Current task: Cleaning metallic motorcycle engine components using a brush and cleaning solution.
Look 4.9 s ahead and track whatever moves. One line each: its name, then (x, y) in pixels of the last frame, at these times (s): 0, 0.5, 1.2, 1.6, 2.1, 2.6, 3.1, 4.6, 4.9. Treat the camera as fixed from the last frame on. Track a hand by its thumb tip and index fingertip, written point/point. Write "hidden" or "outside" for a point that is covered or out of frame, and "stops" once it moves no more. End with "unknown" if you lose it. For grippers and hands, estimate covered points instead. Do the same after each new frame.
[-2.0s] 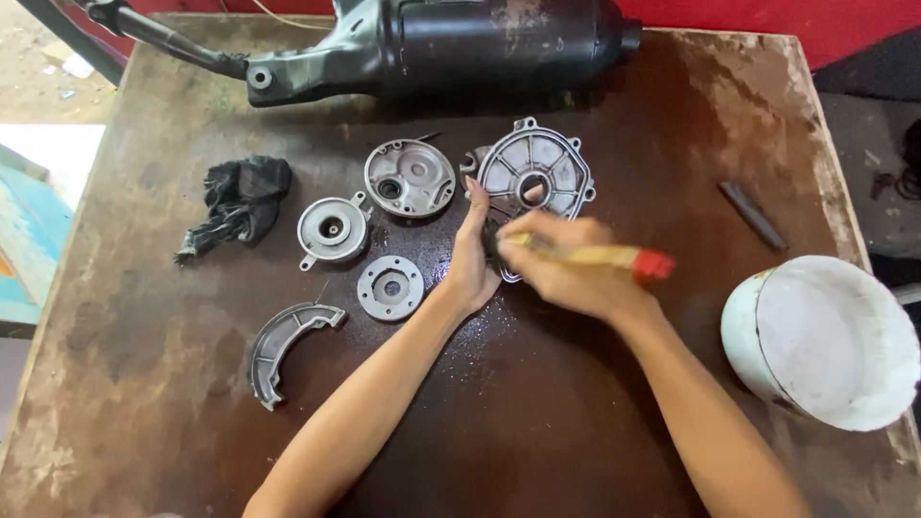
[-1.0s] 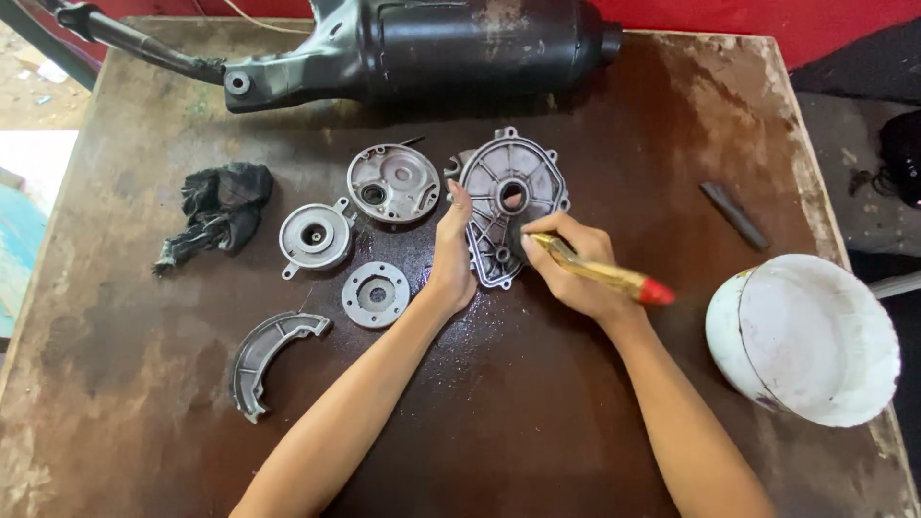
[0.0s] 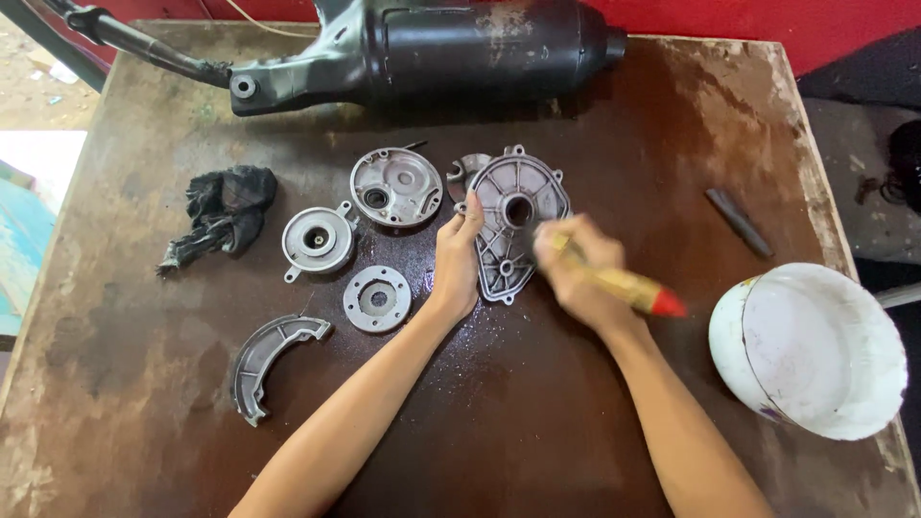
yellow paintbrush with red tip: (607, 278) (609, 266) (627, 249) (612, 264) (611, 259) (614, 255) (622, 259) (625, 253) (620, 250)
left hand: (471, 195)/(499, 206) (475, 194)/(490, 224) (476, 200)/(496, 219) (476, 197)/(499, 207) (486, 200)/(492, 195) (508, 213)/(479, 199) (499, 210)/(476, 196) (445, 192)/(523, 194) (441, 192)/(518, 195)
right hand: (548, 235)/(549, 232) (555, 229)/(556, 228) (554, 225)/(553, 225) (551, 234)/(549, 238) (556, 225)/(554, 226) (558, 227)/(556, 227) (567, 227)/(565, 229) (557, 221)/(551, 220) (557, 221)/(553, 223)

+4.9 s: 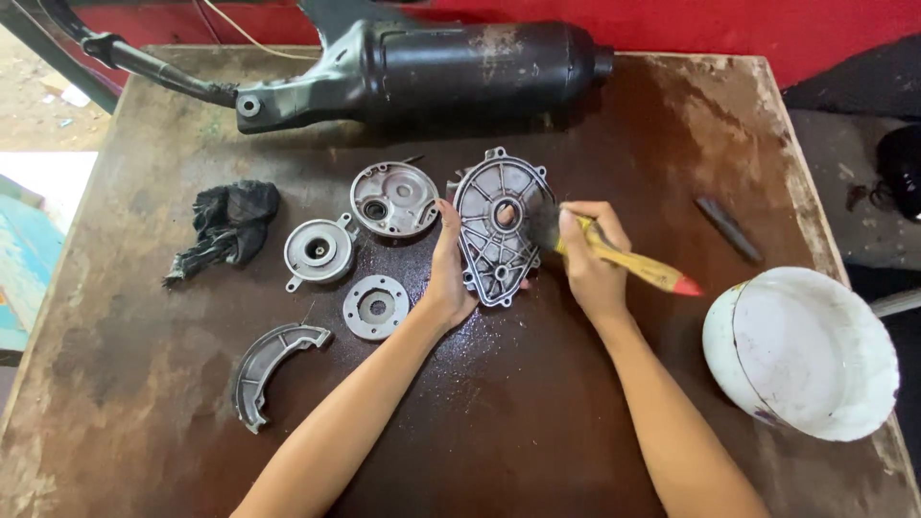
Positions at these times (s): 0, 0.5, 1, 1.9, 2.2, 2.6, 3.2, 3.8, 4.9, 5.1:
yellow paintbrush with red tip: (612, 255) (615, 251) (609, 253) (605, 266) (603, 269) (612, 251) (616, 255) (609, 264) (595, 270) (613, 261)
left hand: (438, 199)/(513, 202) (436, 202)/(513, 206) (438, 199)/(513, 203) (437, 200)/(512, 206) (440, 201)/(512, 205) (433, 201)/(511, 206) (434, 201)/(510, 203) (437, 199)/(508, 203) (433, 197)/(493, 194) (441, 196)/(510, 196)

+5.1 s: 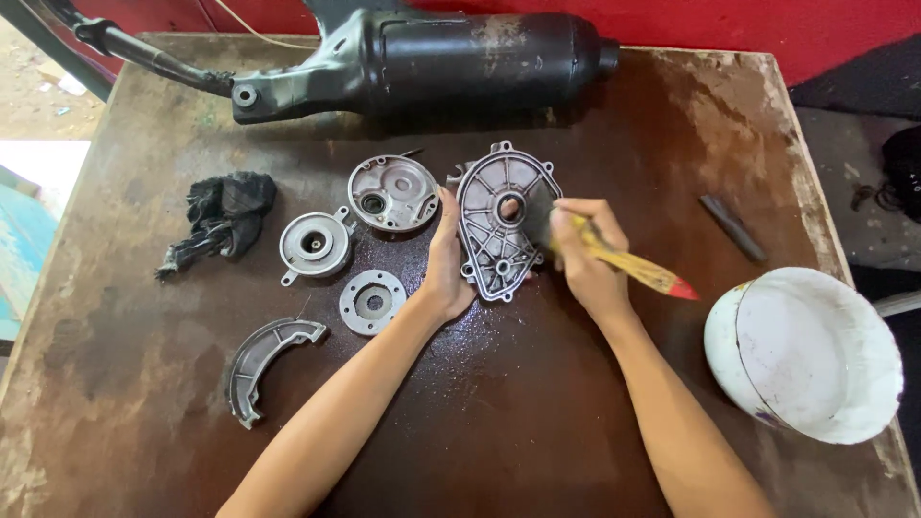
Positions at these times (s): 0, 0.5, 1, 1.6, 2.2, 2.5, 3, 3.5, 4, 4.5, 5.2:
ribbed metal gearbox cover: (505, 220) (518, 244) (506, 232) (509, 234) (514, 230) (511, 230) (505, 230) (501, 219) (492, 216) (480, 210) (483, 216)
yellow paintbrush with red tip: (612, 256) (610, 242) (707, 311) (898, 282) (566, 264) (558, 263) (572, 259) (584, 254) (601, 249) (593, 250) (586, 263)
left hand: (438, 191)/(508, 191) (463, 206)/(538, 216) (442, 197)/(508, 196) (444, 196)/(510, 192) (445, 198)/(521, 215) (444, 199)/(516, 207) (436, 196)/(506, 195) (426, 196)/(497, 195) (414, 193)/(488, 187) (404, 189)/(457, 175) (408, 193)/(477, 185)
right hand: (551, 221)/(549, 219) (530, 215)/(529, 203) (629, 264)/(633, 260) (805, 271)/(811, 272) (499, 224)/(501, 208) (489, 238)/(487, 218) (516, 213)/(512, 202) (521, 224)/(520, 214) (526, 240)/(521, 234) (522, 239)/(519, 239) (517, 243)/(517, 243)

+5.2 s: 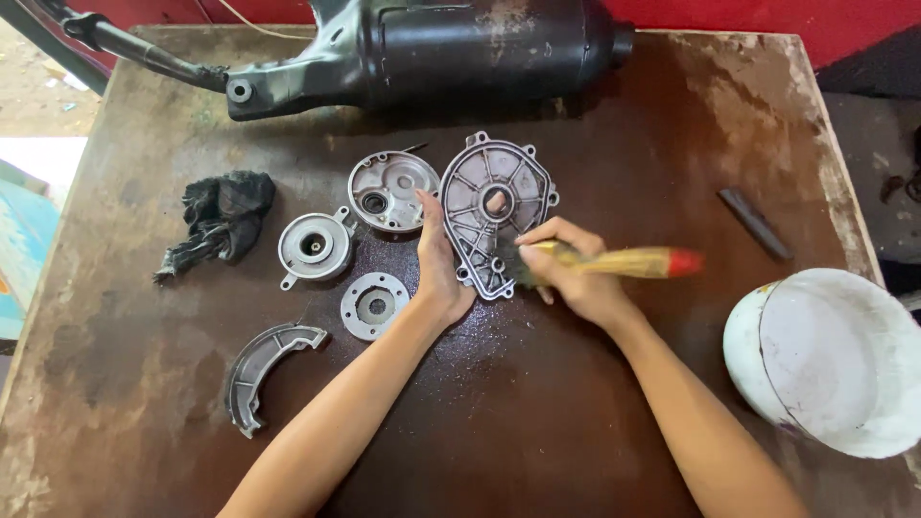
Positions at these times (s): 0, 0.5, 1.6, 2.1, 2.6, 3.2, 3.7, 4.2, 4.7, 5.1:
yellow paintbrush with red tip: (604, 263) (609, 263) (595, 262) (606, 260) (612, 250) (609, 256) (616, 253) (615, 245) (613, 241) (609, 250)
right hand: (531, 243)/(531, 241) (556, 215)/(557, 217) (536, 242)/(534, 235) (555, 218)/(556, 210) (563, 203)/(561, 196) (557, 214)/(555, 214) (574, 205)/(572, 197) (559, 209)/(553, 206) (544, 219)/(536, 219) (562, 209)/(559, 205)

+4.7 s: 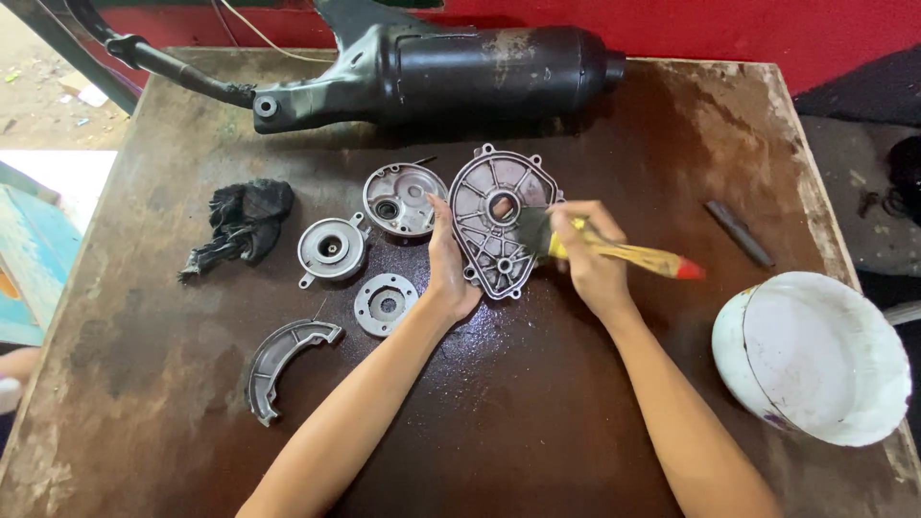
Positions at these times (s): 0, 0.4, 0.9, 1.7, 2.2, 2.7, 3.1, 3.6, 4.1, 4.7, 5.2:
ribbed metal gearbox cover: (502, 219) (504, 219) (503, 218) (498, 218) (499, 217) (503, 218) (503, 219) (498, 216) (500, 216) (519, 234) (523, 255)
left hand: (428, 193)/(492, 187) (431, 193)/(493, 187) (430, 193)/(492, 187) (428, 194)/(492, 187) (428, 192)/(494, 186) (432, 194)/(494, 189) (430, 192)/(489, 185) (422, 195)/(482, 188) (428, 193)/(492, 187) (477, 203)/(484, 200) (505, 230)/(481, 219)
right hand: (545, 229)/(537, 229) (561, 218)/(559, 215) (568, 210)/(564, 206) (574, 208)/(569, 204) (567, 216)/(560, 220) (551, 227)/(546, 232) (562, 219)/(560, 214) (565, 216)/(560, 217) (558, 223)/(552, 223) (561, 224)/(557, 219) (545, 243)/(541, 241)

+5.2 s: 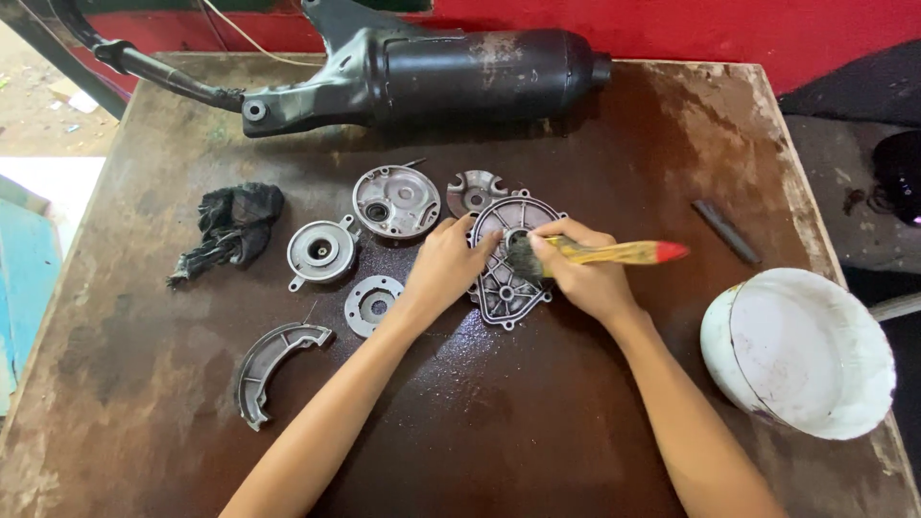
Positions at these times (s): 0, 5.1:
yellow paintbrush with red tip: (596, 253) (581, 237)
right hand: (535, 243)/(531, 242) (537, 213)/(533, 202)

